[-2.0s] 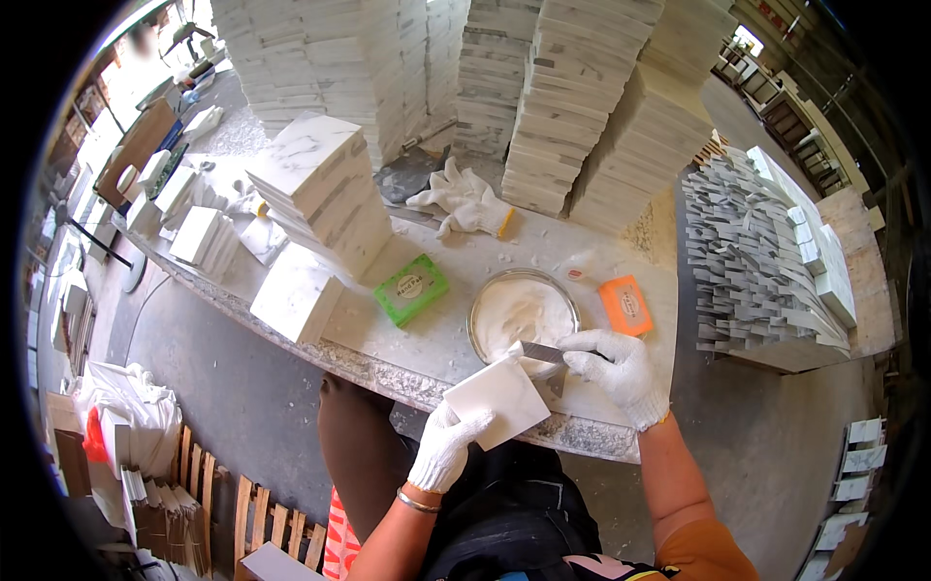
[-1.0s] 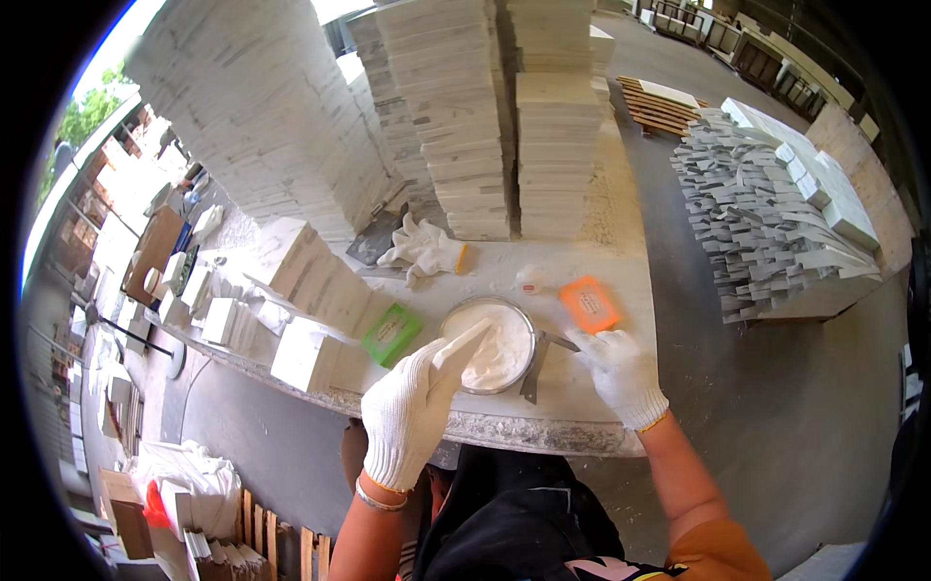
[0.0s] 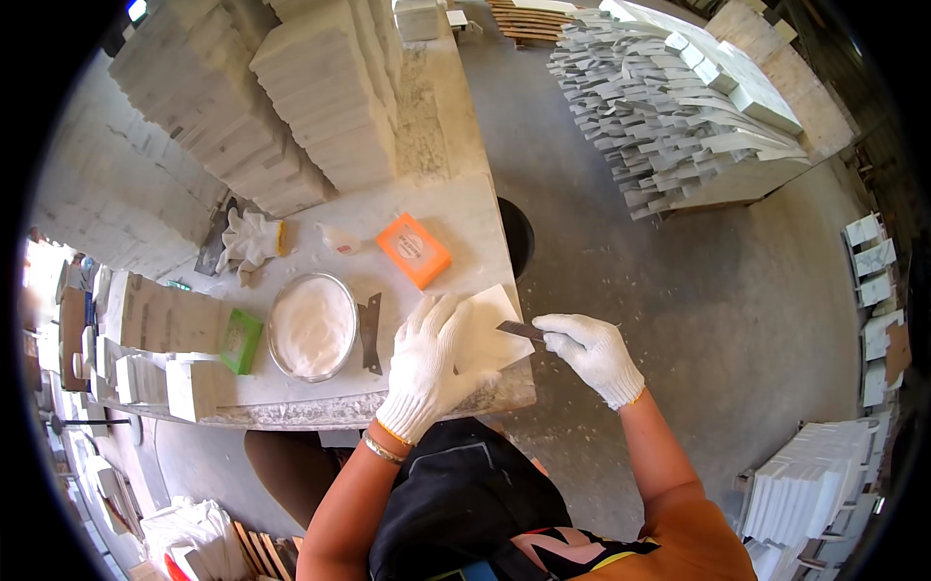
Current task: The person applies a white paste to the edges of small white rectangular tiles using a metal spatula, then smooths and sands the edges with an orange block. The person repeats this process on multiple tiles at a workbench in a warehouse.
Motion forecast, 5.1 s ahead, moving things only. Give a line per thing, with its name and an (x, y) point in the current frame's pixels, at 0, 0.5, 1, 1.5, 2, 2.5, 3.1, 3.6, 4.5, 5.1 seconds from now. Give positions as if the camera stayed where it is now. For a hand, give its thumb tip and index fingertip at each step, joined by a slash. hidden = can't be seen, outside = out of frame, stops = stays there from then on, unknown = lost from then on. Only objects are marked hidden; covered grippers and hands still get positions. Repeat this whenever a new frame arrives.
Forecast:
flat metal spatula blade: (524, 331) (520, 335) (512, 335) (516, 328) (509, 339) (500, 345) (513, 365) (540, 363) (563, 344) (564, 332)
left hand: (486, 371)/(469, 303) (484, 384)/(463, 314) (485, 383)/(465, 314) (481, 383)/(463, 314) (483, 382)/(464, 314) (484, 382)/(463, 313) (504, 391)/(479, 357) (514, 420)/(511, 402) (511, 432)/(511, 419) (486, 384)/(464, 320)
right hand: (549, 340)/(542, 323) (546, 350)/(539, 330) (535, 356)/(524, 332) (543, 343)/(531, 322) (537, 352)/(526, 333) (527, 359)/(518, 340) (530, 394)/(532, 345) (556, 398)/(565, 346) (573, 381)/(581, 335) (580, 360)/(577, 340)

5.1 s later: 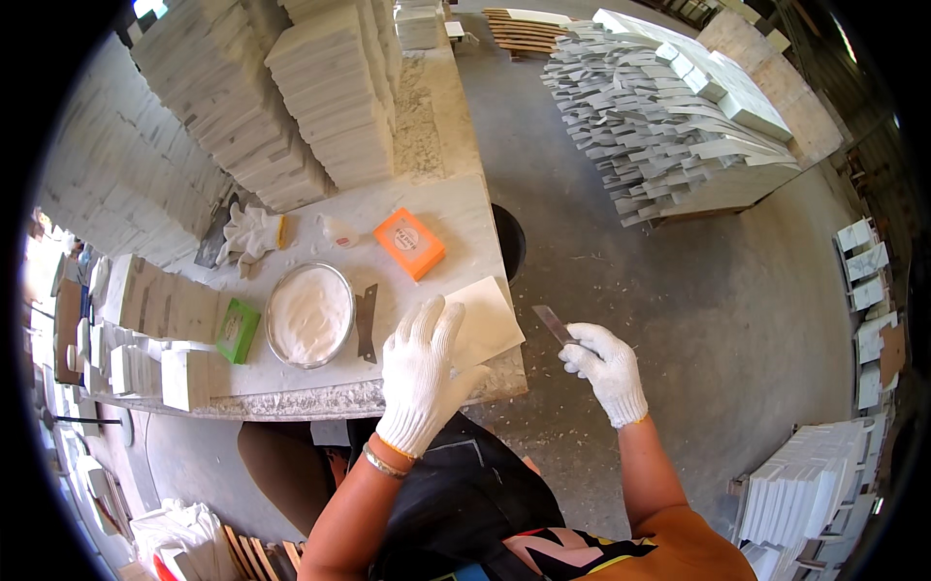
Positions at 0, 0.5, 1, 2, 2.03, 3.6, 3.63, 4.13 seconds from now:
small white square tile: (479, 322) (484, 323) (458, 329) (455, 321) (452, 321) (455, 325) (453, 326) (491, 322)
flat metal spatula blade: (554, 325) (546, 322) (498, 327) (494, 322) (489, 322) (341, 303) stops
orange sanding block: (409, 243) (409, 243) (409, 243) (409, 243) (409, 243) (409, 243) (409, 243) (470, 221)
left hand: (479, 374)/(458, 310) (490, 369)/(456, 286) (486, 380)/(417, 294) (481, 357)/(418, 283) (480, 356)/(416, 283) (480, 359)/(425, 284) (479, 360)/(420, 282) (496, 372)/(467, 278)
right hand: (570, 352)/(567, 333) (563, 337)/(558, 336) (511, 339)/(503, 338) (506, 332)/(498, 331) (502, 333)/(494, 333) (338, 270)/(339, 251) (341, 253)/(340, 230) (475, 234)/(476, 188)

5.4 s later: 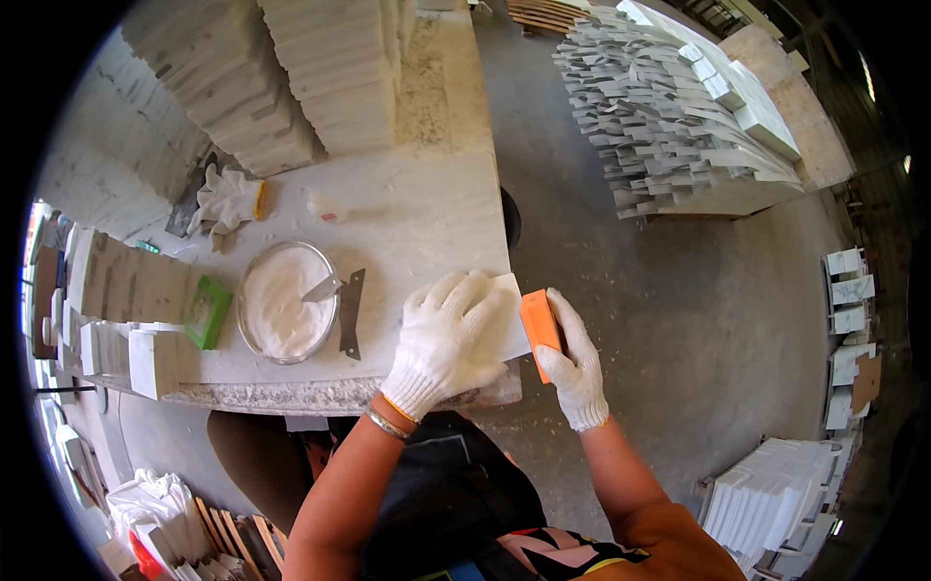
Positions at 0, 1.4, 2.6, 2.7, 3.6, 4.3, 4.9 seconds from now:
small white square tile: (495, 320) (497, 340) (500, 338) (501, 339) (499, 336) (478, 337) (480, 395)
orange sanding block: (541, 333) (559, 324) (550, 331) (551, 324) (576, 298) (422, 229) (422, 229)
left hand: (490, 357)/(500, 296) (502, 382)/(485, 299) (507, 390)/(491, 301) (505, 389)/(488, 303) (514, 383)/(482, 295) (487, 383)/(444, 293) (479, 447)/(437, 346)
right hand: (540, 347)/(550, 295) (566, 325)/(567, 291) (543, 342)/(577, 303) (551, 327)/(572, 297) (580, 299)/(597, 269) (489, 354)/(498, 282) (541, 329)/(494, 336)

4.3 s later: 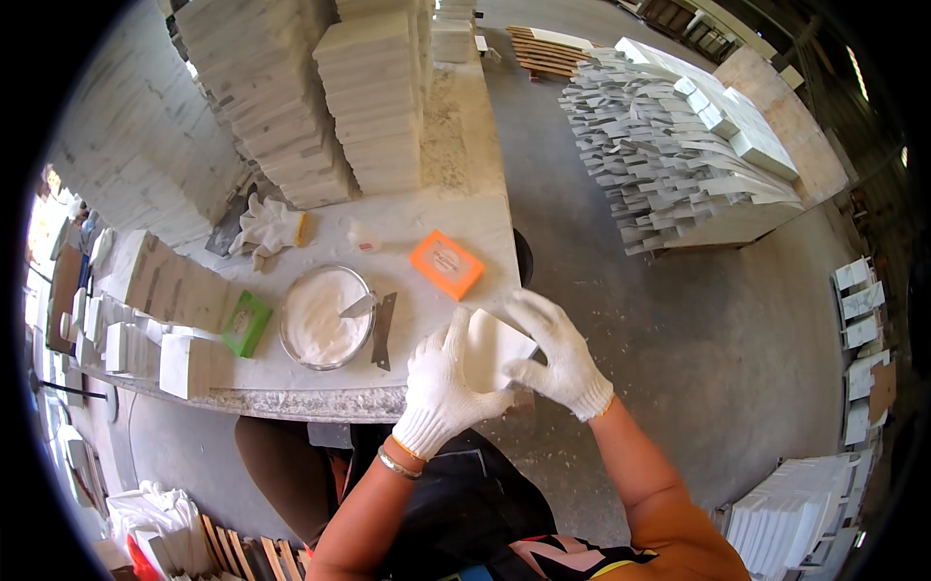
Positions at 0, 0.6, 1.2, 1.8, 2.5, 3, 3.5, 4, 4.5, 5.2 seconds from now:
small white square tile: (495, 352) (497, 397) (433, 425) (399, 452) (380, 447) (353, 415) (344, 388) stops
flat metal spatula blade: (359, 306) (359, 306) (359, 306) (359, 306) (359, 306) (359, 306) (363, 312) (349, 303) (343, 313) (333, 323)
left hand: (503, 393)/(465, 313) (495, 448)/(460, 352) (408, 459)/(345, 388) (382, 459)/(392, 425) (366, 457)/(378, 425) (333, 424)/(345, 393) (326, 397)/(333, 372) (324, 392)/(334, 373) stops
right hand: (504, 365)/(511, 302) (549, 339)/(508, 351) (465, 422)/(446, 402) (415, 412)/(414, 407) (398, 417)/(395, 415) (393, 330)/(388, 303) (380, 318)/(375, 302) (372, 301)/(373, 292) (362, 303)/(362, 301) (359, 316)/(361, 311)

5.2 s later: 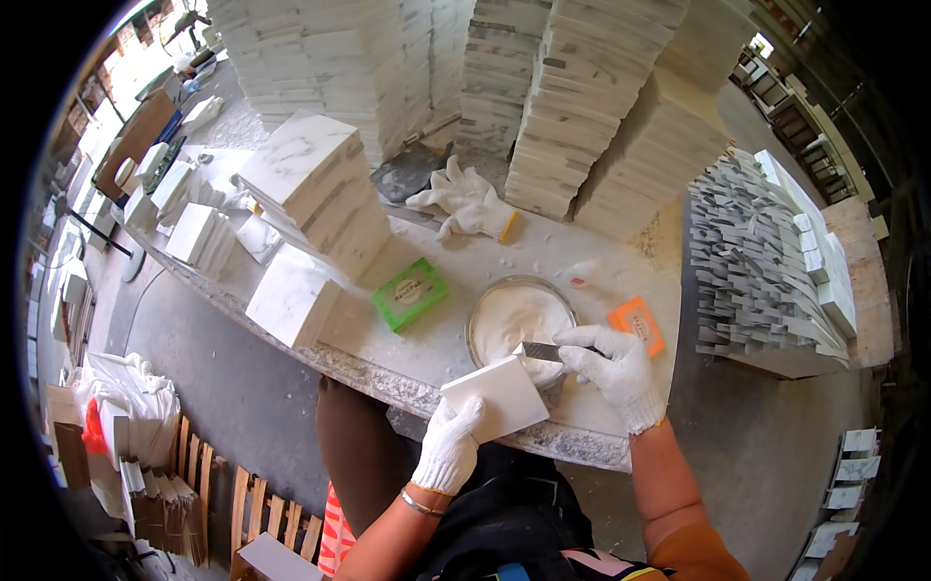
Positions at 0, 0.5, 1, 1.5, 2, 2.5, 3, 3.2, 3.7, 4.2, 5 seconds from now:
small translucent glue bottle: (583, 273) (583, 273) (583, 273) (583, 273) (583, 273) (583, 273) (602, 279) (591, 330) (568, 360) (568, 359) (597, 335)
right hand: (566, 352)/(559, 344) (566, 350)/(563, 335) (551, 338)/(546, 329) (562, 351)/(556, 337) (570, 344)/(565, 330) (591, 297)/(600, 270) (584, 293)/(584, 276) (581, 354)/(580, 321) (563, 378)/(566, 348) (564, 378)/(564, 354) (593, 351)/(586, 326)

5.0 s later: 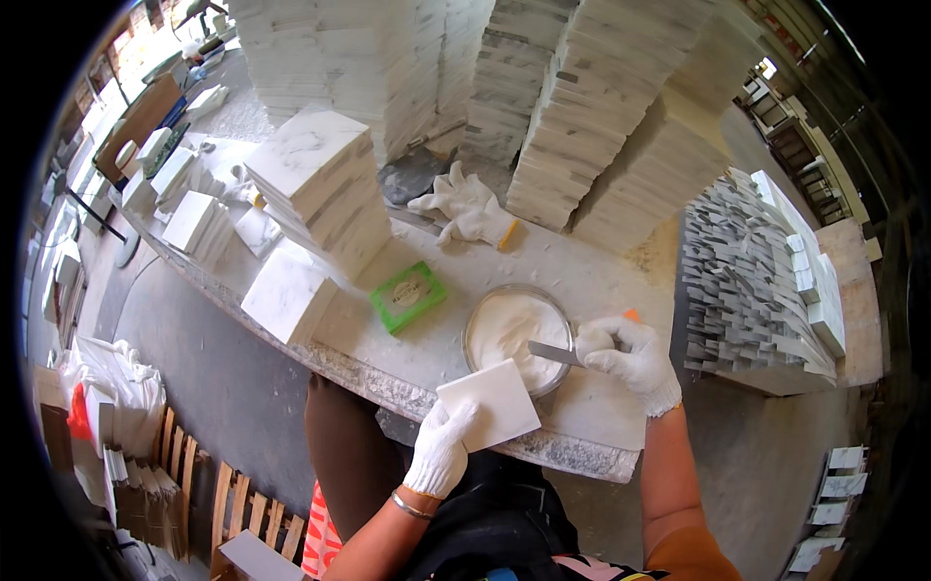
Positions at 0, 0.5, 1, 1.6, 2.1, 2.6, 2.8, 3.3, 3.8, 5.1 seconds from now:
flat metal spatula blade: (554, 354) (554, 354) (553, 351) (546, 347) (542, 359) (542, 350) (543, 351) (542, 369) (559, 348) (559, 348)
small translucent glue bottle: (594, 344) (582, 287) (580, 289) (580, 289) (580, 289) (580, 289) (580, 289) (580, 289) (580, 289) (569, 365)
right hand: (587, 360)/(581, 336) (568, 304)/(567, 286) (580, 357)/(582, 340) (561, 345)/(553, 338) (566, 359)/(559, 349) (570, 357)/(565, 343) (574, 357)/(569, 343) (573, 371)/(567, 358) (583, 315)/(591, 308) (564, 387)/(560, 361)

